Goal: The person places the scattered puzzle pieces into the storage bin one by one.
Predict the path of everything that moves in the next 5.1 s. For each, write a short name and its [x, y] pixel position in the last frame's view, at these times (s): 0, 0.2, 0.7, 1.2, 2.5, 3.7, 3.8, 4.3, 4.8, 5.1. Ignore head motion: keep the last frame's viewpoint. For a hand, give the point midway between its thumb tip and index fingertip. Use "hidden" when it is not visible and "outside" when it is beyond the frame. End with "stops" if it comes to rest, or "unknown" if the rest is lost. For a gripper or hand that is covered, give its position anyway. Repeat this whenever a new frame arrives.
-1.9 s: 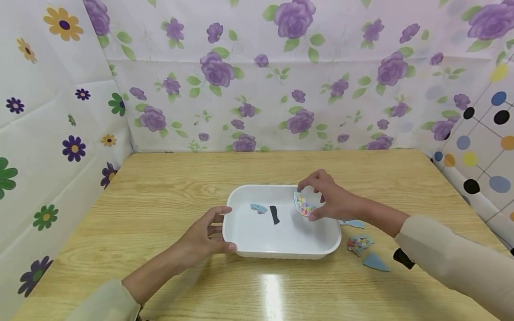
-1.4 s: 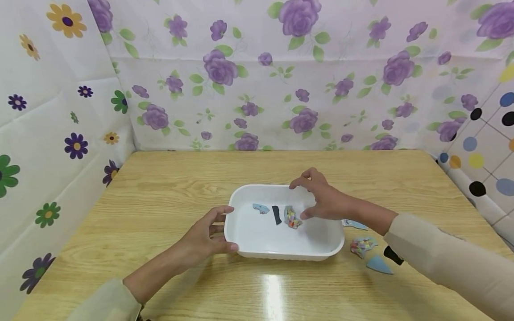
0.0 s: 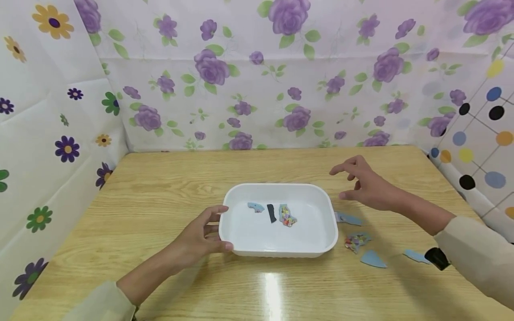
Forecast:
blue and white puzzle piece: [348, 218] [348, 218] [348, 218] [346, 219] [345, 211] [319, 187] [313, 190] [301, 197] [300, 212] [300, 212]
right hand: [329, 184] [339, 186] [343, 204] [343, 214] [348, 209] [324, 185] [318, 188] [306, 194] [301, 194] [306, 195]

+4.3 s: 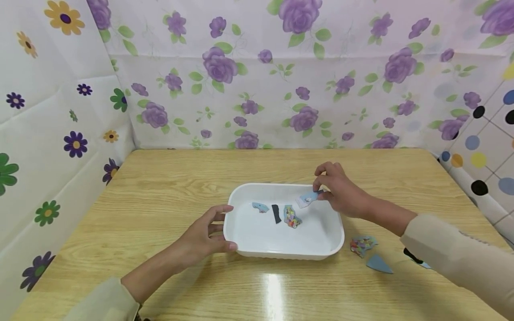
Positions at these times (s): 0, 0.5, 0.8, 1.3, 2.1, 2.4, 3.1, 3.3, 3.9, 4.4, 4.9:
blue and white puzzle piece: [308, 199] [306, 213] stops
right hand: [312, 196] [308, 196] [313, 196] [340, 195] [386, 225] [407, 237] [414, 248] [412, 251] [413, 255] [416, 254] [422, 257]

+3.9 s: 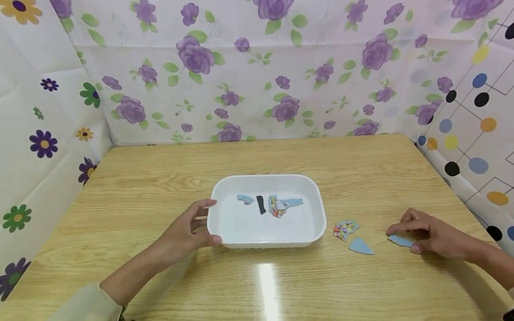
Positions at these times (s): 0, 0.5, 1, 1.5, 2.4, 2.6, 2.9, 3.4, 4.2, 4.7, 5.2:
narrow light blue puzzle piece: [402, 242] [403, 240] [408, 243] [403, 234] [373, 196] [363, 191] [346, 185] [313, 183] [253, 203] [231, 232] [231, 232]
right hand: [391, 237] [394, 237] [399, 239] [397, 231] [367, 196] [357, 190] [341, 183] [308, 182] [251, 203] [227, 221] [242, 198]

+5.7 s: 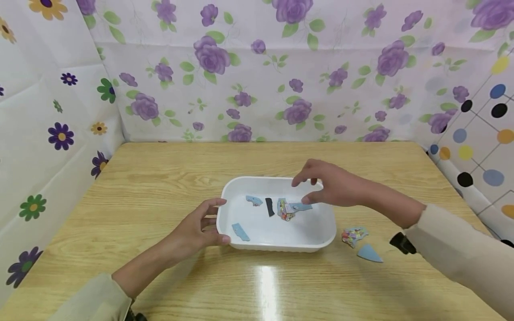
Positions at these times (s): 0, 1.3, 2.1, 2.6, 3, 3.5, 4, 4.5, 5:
multicolored puzzle piece: [354, 236] [354, 236] [352, 235] [349, 234] [351, 235] [352, 234] [357, 217] [360, 204] [337, 197]
right hand: [294, 194] [344, 227] [340, 235] [338, 236] [340, 237] [342, 235] [346, 220] [349, 205] [326, 198]

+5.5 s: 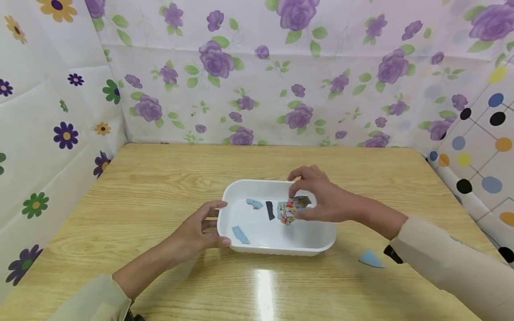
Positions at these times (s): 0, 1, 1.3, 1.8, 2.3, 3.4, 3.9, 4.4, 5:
multicolored puzzle piece: [299, 203] [260, 233] stops
triangular light blue puzzle piece: [370, 259] [370, 259] [370, 259] [370, 259] [370, 259] [372, 257] [370, 256] [370, 248] [354, 216]
right hand: [288, 208] [273, 206] [293, 202] [325, 201] [351, 219] [366, 255] [366, 254] [365, 247] [350, 217]

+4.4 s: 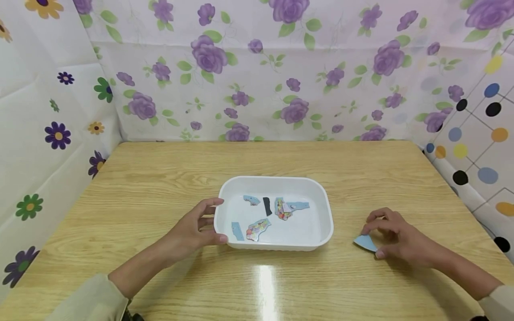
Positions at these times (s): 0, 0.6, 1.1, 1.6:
triangular light blue puzzle piece: [365, 243] [349, 211] [310, 204] [285, 220]
right hand: [361, 241] [346, 211] [310, 206] [286, 221]

